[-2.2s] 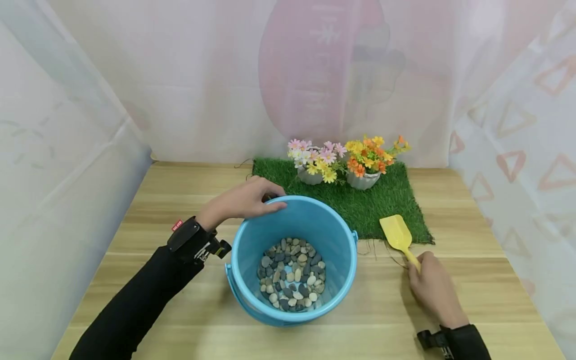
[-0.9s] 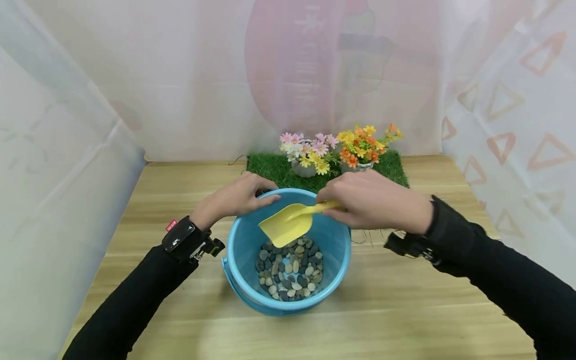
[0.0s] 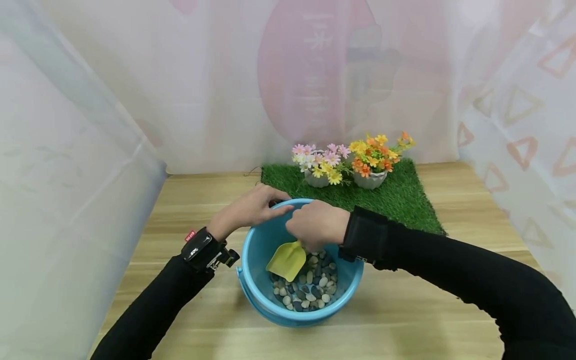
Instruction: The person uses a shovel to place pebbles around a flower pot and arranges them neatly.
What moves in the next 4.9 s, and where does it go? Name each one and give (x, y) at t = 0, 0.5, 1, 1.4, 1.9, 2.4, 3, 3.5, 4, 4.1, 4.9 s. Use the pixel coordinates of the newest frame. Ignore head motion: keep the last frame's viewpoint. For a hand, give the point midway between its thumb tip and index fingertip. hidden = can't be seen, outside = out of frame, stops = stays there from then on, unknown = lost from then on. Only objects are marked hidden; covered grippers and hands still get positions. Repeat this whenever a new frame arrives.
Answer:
yellow plastic shovel: (292, 255) (293, 262) (294, 265) (295, 269) (302, 272) (307, 278) (298, 274) (299, 273) (299, 267) (300, 266) (314, 250)
gray oval pebble: hidden hidden hidden hidden (302, 297) (308, 301) (297, 299) (295, 297) (293, 297) (293, 296) (298, 281)
right hand: (296, 239) (295, 243) (292, 246) (287, 249) (298, 252) (309, 260) (307, 256) (306, 254) (312, 250) (313, 249) (330, 234)

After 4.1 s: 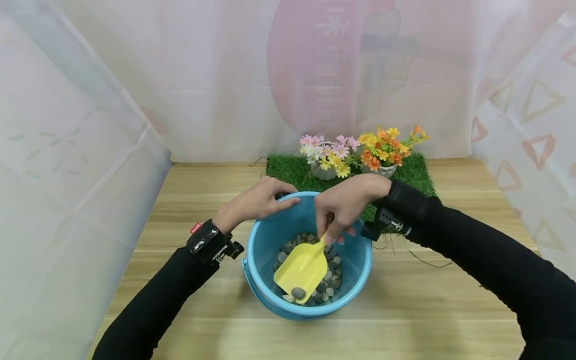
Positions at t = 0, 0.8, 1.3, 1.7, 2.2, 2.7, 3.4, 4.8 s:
yellow plastic shovel: (307, 262) (321, 247) (348, 227) (379, 216) (414, 202) (433, 204) (436, 204) (432, 206)
gray oval pebble: (299, 293) (304, 278) (326, 251) (352, 232) (390, 209) (426, 209) (430, 208) hidden
right hand: (321, 245) (339, 231) (370, 218) (398, 209) (436, 207) (450, 214) (444, 213) (437, 214)

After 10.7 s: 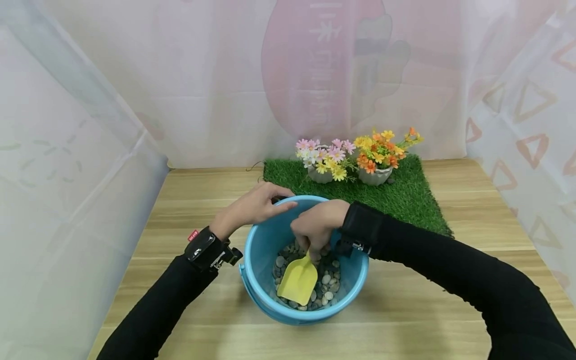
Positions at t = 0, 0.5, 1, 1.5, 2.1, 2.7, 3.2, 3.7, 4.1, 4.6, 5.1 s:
yellow plastic shovel: (301, 274) (302, 277) (303, 278) (302, 276) (294, 259) (297, 263) (299, 272) (299, 274) (299, 274) (300, 275) (299, 270)
right hand: (308, 257) (309, 258) (310, 261) (309, 258) (297, 242) (298, 246) (306, 250) (308, 254) (308, 258) (310, 257) (310, 250)

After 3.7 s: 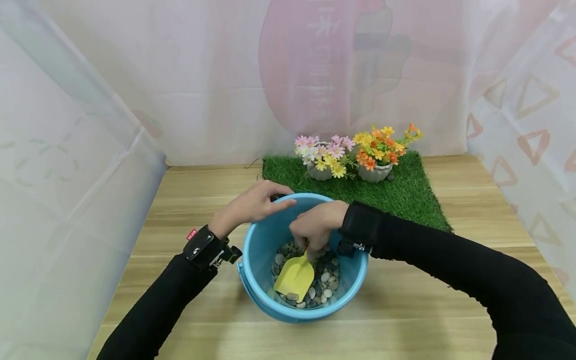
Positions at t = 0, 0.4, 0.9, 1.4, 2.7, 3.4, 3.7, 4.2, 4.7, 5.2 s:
yellow plastic shovel: (298, 272) (298, 272) (299, 273) (298, 269) (296, 268) (303, 256) (322, 244) (356, 225) (405, 205) (427, 200)
tan oblong pebble: (292, 296) (291, 300) (291, 300) (288, 299) (285, 297) (289, 285) (304, 268) (334, 246) (377, 214) (400, 198)
right hand: (307, 253) (307, 256) (309, 255) (309, 248) (310, 245) (322, 236) (341, 229) (380, 217) (428, 206) (447, 209)

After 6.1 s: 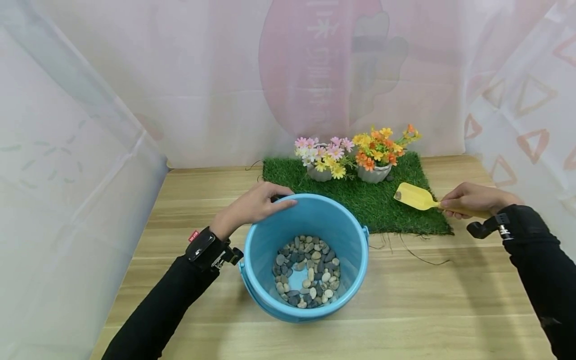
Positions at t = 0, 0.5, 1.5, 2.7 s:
yellow plastic shovel: (423, 200) (421, 199) (426, 194) (334, 200)
right hand: (431, 208) (430, 209) (436, 202) (352, 199)

